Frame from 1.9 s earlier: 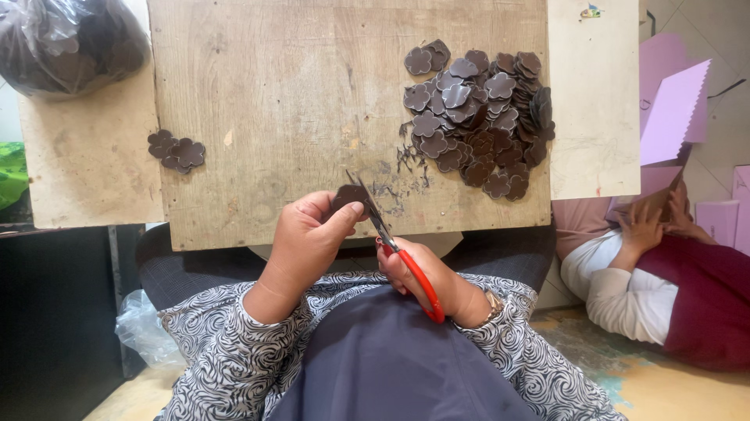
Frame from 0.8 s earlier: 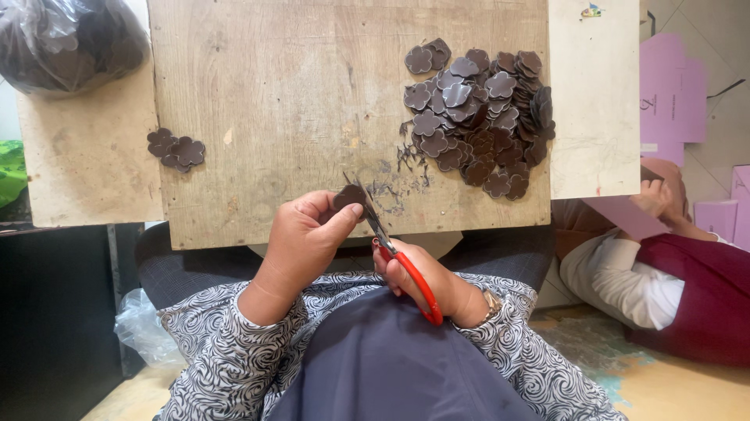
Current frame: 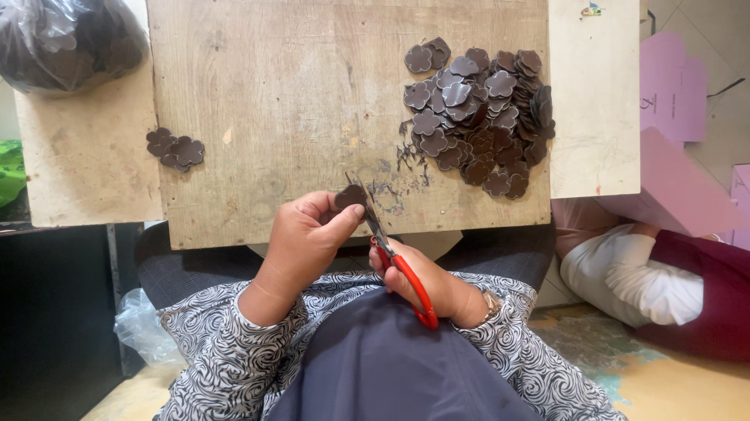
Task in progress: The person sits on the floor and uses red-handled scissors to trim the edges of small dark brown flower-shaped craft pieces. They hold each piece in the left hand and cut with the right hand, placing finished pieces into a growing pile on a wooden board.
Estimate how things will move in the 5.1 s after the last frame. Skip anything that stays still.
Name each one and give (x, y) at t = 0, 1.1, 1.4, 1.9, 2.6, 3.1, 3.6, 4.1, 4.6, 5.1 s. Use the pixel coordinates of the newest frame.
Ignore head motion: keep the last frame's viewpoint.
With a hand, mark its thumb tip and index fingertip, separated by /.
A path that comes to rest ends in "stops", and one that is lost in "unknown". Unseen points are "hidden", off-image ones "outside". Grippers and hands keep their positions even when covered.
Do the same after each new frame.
dark brown flower-shaped piece: (350, 201) (347, 198) (351, 205) (350, 204) (351, 206) (354, 211) (355, 209) (364, 216) stops
right hand: (391, 274)/(378, 270) (386, 262)/(383, 271) (390, 273)/(381, 273) (388, 272)/(384, 272) (390, 272)/(383, 274) (393, 271)/(381, 274) (395, 267)/(386, 273) (396, 266)/(376, 270) (393, 264)/(387, 271) (391, 257)/(384, 268)

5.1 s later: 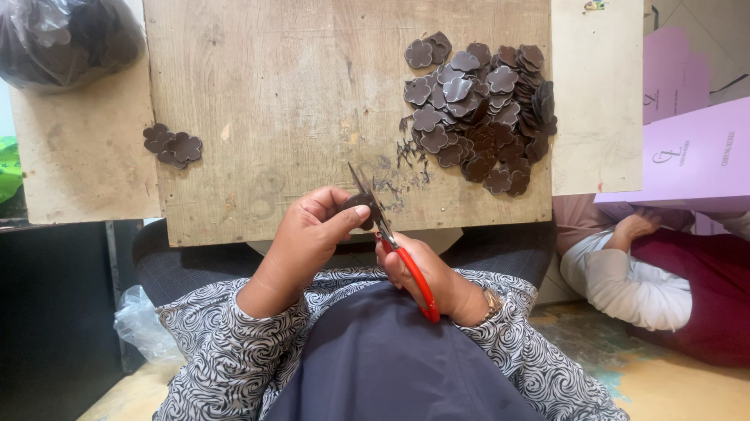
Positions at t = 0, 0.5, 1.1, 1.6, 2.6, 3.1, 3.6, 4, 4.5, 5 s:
dark brown flower-shaped piece: (360, 210) (359, 210) (355, 208) (351, 205) (347, 205) (344, 204) (349, 208) (348, 209) stops
left hand: (361, 210)/(360, 214) (359, 208)/(358, 212) (353, 204)/(353, 207) (349, 198)/(354, 202) (347, 198)/(351, 203) (345, 196)/(349, 201) (355, 203)/(355, 206) (354, 203)/(355, 207) (354, 202)/(355, 206) (348, 205)/(351, 207)

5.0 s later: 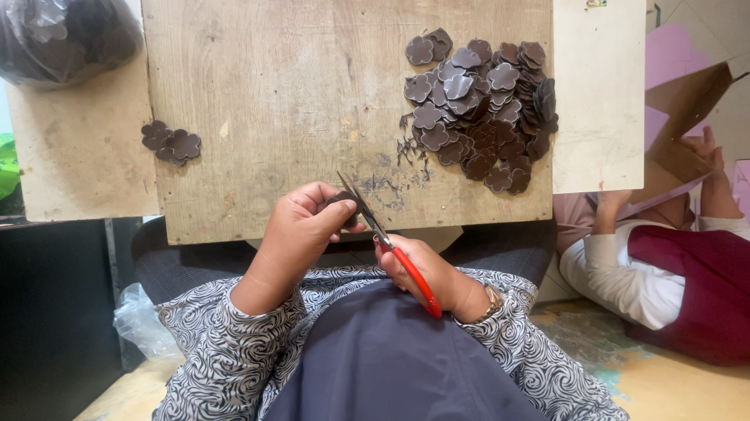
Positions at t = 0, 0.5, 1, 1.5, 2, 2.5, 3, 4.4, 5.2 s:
dark brown flower-shaped piece: (343, 207) (348, 194) stops

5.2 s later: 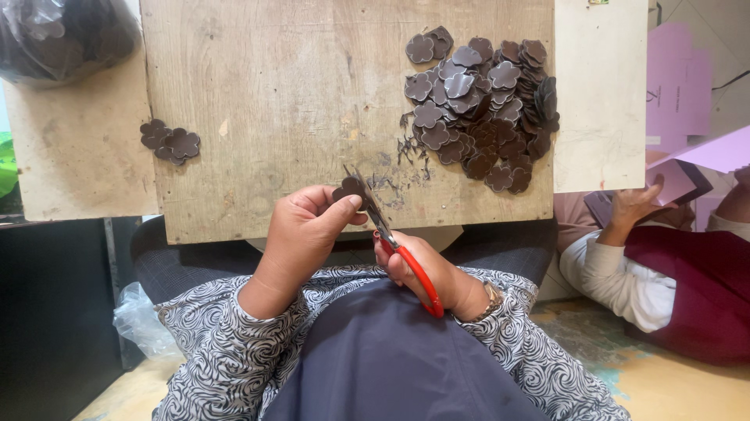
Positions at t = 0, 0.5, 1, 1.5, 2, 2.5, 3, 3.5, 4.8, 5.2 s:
dark brown flower-shaped piece: (350, 194) (349, 191) (352, 197) (351, 195) (353, 196) (353, 198) (354, 199) (355, 197) (361, 205) (363, 208)
left hand: (354, 200)/(358, 207) (352, 198)/(356, 205) (356, 203)/(356, 213) (353, 201)/(345, 220) (354, 205)/(352, 219) (353, 208)/(343, 215) (355, 208)/(353, 218) (357, 206)/(359, 213) (361, 205)/(359, 200) (361, 207)/(360, 202)
right hand: (394, 259)/(387, 267) (393, 257)/(388, 268) (393, 264)/(385, 269) (391, 261)/(389, 271) (391, 264)/(380, 268) (390, 267)/(377, 269) (391, 265)/(383, 269) (390, 260)/(384, 269) (399, 265)/(371, 258) (398, 261)/(371, 257)

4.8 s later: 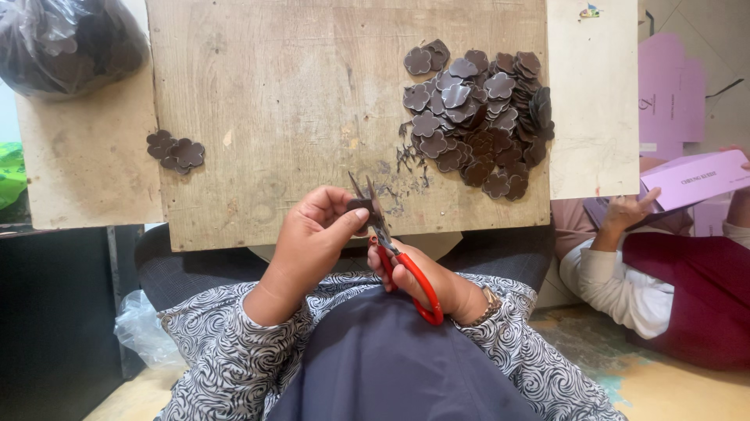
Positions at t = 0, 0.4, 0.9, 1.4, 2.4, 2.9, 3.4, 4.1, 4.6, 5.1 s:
dark brown flower-shaped piece: (361, 212) (363, 215) (367, 215) (366, 214) (358, 213) (355, 214) (350, 215) (345, 219) (345, 217) (340, 210)
left hand: (361, 212)/(360, 207) (362, 214)/(360, 209) (365, 217)/(362, 215) (366, 215)/(362, 212) (356, 207)/(355, 207) (354, 208)/(353, 208) (348, 208)/(348, 209) (348, 214)/(346, 216) (349, 211)/(347, 211) (345, 207)/(349, 207)
right hand: (399, 271)/(371, 264) (398, 267)/(372, 263) (395, 265)/(379, 264) (390, 261)/(386, 265) (388, 257)/(385, 266) (384, 255)/(381, 265) stops

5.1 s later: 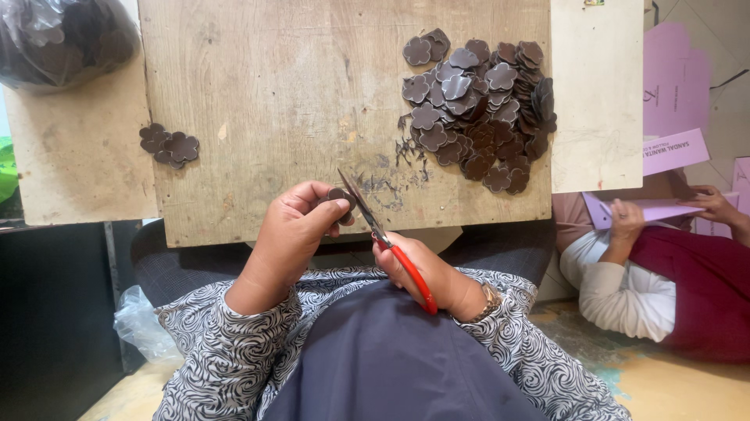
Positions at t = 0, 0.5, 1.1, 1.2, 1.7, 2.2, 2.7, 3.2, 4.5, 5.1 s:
right hand: (380, 253)/(380, 264) (380, 255)/(375, 255) (384, 254)/(374, 256) (383, 255)/(374, 257) (384, 255)/(375, 256) (383, 250)/(379, 259) (384, 255)/(378, 259) (383, 256)/(381, 261) (381, 259)/(380, 263) (385, 269)/(382, 267)

